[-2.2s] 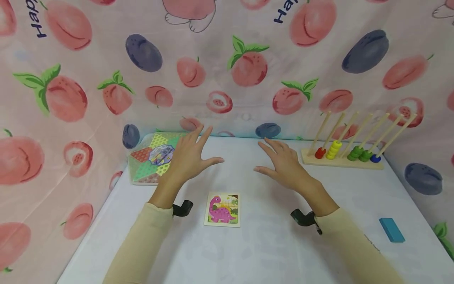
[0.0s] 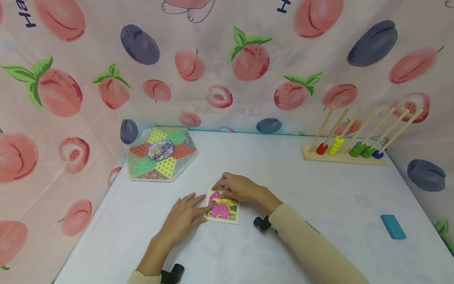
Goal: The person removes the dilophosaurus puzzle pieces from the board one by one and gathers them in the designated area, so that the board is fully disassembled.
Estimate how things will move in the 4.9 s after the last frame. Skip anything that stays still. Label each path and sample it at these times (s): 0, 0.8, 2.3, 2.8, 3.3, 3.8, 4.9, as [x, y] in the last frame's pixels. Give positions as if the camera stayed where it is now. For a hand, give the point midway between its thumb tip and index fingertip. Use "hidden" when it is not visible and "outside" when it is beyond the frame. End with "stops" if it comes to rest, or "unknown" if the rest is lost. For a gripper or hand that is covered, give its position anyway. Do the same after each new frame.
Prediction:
pink dinosaur head puzzle piece: [216, 196] [216, 196] [216, 192] [224, 183] [248, 166] [254, 168] [254, 170]
right hand: [218, 194] [217, 193] [216, 191] [222, 178] [248, 163] [255, 167] [255, 169]

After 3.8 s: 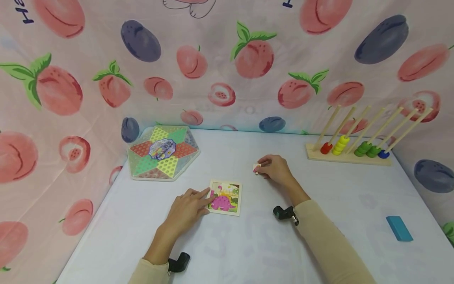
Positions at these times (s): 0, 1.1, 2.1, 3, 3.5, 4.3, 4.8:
cream puzzle piece with pink tab: [226, 188] [226, 188] [226, 188] [224, 187] [225, 186] [226, 183] [245, 171]
right hand: [257, 167] [258, 168] [232, 182] [224, 189] [224, 188] [226, 183] [248, 169]

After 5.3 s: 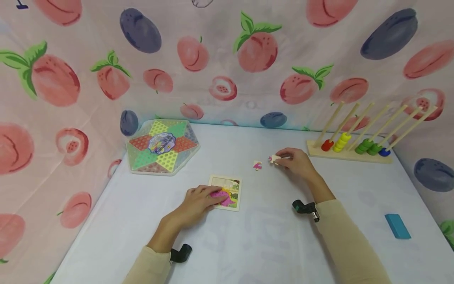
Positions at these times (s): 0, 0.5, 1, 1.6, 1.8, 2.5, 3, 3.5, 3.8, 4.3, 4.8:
right hand: [276, 159] [276, 163] [276, 163] [277, 165] [276, 165] [256, 164] [236, 183] [232, 188] stops

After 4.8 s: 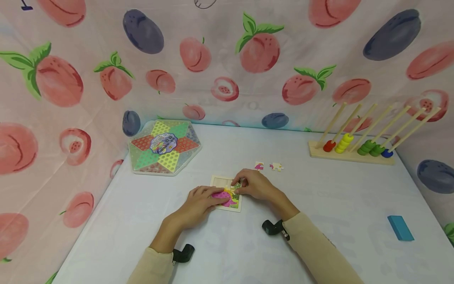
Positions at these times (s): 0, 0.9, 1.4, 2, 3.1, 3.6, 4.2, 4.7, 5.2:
brown and green corner puzzle piece: [237, 185] [250, 166] [278, 153] [296, 164] [297, 167] stops
left hand: [225, 203] [225, 202] [225, 203] [225, 202] [224, 204] [220, 204] [216, 203] [214, 204] [211, 203]
right hand: [234, 189] [249, 166] [274, 153] [295, 161] [297, 167] [294, 165] [256, 171] [231, 185] [224, 189]

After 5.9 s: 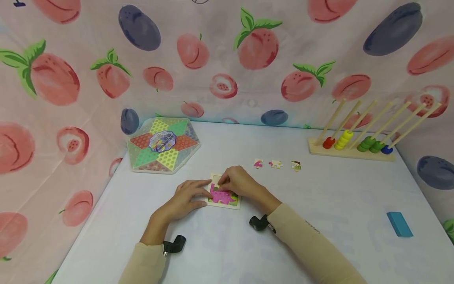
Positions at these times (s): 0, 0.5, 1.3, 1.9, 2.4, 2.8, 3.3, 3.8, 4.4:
pink dinosaur neck puzzle piece: [215, 189] [215, 187] [221, 179] [248, 170] [255, 178] [256, 179] [256, 179] [256, 179] hidden
right hand: [219, 187] [221, 187] [226, 181] [252, 169] [260, 176] [260, 178] [260, 177] [259, 177] [237, 177]

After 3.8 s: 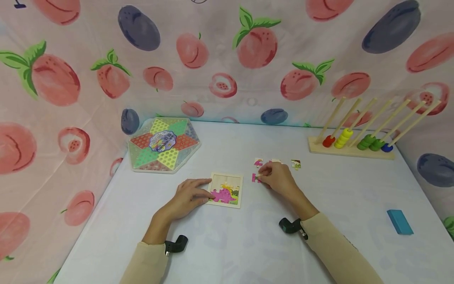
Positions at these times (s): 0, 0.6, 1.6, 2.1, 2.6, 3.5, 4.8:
pink and yellow puzzle piece: [226, 189] [226, 189] [226, 189] [226, 189] [226, 187] [226, 187] [250, 166]
right hand: [259, 176] [237, 176] [225, 189] [225, 188] [224, 187] [226, 186] [246, 167]

